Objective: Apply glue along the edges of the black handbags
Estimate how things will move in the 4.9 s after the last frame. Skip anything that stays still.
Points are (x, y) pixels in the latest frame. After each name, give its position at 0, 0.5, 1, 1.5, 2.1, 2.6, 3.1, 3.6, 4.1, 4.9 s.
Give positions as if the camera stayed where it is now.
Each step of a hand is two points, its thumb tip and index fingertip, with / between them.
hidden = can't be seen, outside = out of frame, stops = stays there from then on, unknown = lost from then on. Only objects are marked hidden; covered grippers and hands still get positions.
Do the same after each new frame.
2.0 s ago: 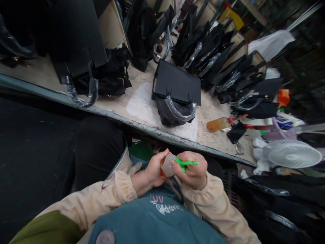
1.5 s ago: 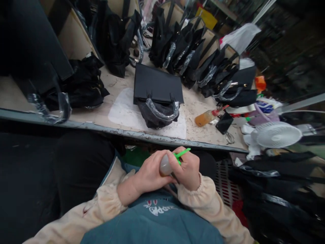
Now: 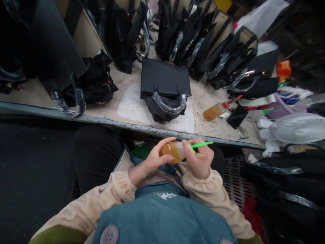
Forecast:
amber glue squeeze bottle (green-nozzle type): (173, 152) (166, 179) (176, 165) (174, 163) (170, 166) (171, 163) (171, 165) (171, 166) (171, 163) (171, 162)
green nozzle cap: (199, 145) (185, 176) (203, 165) (196, 165) (185, 173) (190, 164) (190, 166) (213, 167) (191, 168) (191, 163)
left hand: (174, 156)/(176, 142) (177, 158)/(178, 176) (178, 148)/(184, 167) (174, 144)/(182, 160) (176, 148)/(179, 160) (172, 144)/(178, 157) (173, 146)/(181, 164) (173, 146)/(181, 164) (171, 145)/(180, 162) (170, 144)/(179, 160)
right hand: (183, 143)/(184, 147) (173, 175)/(175, 175) (186, 165)/(188, 160) (181, 164)/(183, 160) (174, 176)/(176, 165) (179, 173)/(183, 153) (178, 175)/(178, 162) (198, 178)/(204, 161) (181, 174)/(179, 163) (180, 171)/(182, 159)

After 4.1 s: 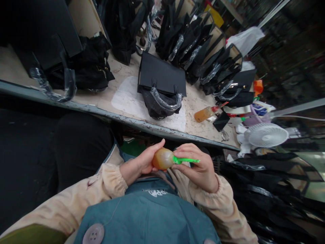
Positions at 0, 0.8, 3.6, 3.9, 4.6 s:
amber glue squeeze bottle (green-nozzle type): (163, 159) (163, 157) hidden (194, 127) (203, 129)
green nozzle cap: (184, 161) (184, 156) (234, 126) (225, 119) (242, 114)
right hand: (174, 167)/(174, 156) (173, 164)/(176, 152) (229, 132)/(233, 123) (217, 122)/(229, 120) (239, 119)/(237, 114)

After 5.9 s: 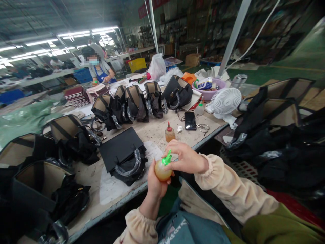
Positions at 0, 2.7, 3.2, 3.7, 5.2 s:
amber glue squeeze bottle (green-nozzle type): (163, 170) (200, 105) (204, 105) stops
green nozzle cap: (167, 158) hidden (205, 99) stops
right hand: (162, 171)/(166, 161) (200, 87)/(202, 85) unknown

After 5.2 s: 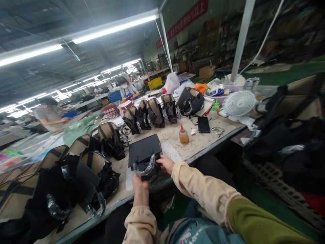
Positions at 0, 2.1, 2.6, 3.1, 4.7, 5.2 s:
black handbag with plastic-wrapped handles: (145, 155) (153, 152) (146, 156) (145, 157) (148, 154) (149, 153)
left hand: (139, 166)/(140, 164) (143, 170)/(142, 171) unknown
right hand: (154, 157)/(153, 158) (157, 153)/(157, 153) (152, 170)/(153, 154) (155, 165)/(155, 159) (160, 165)/(159, 155) (158, 165)/(159, 158)

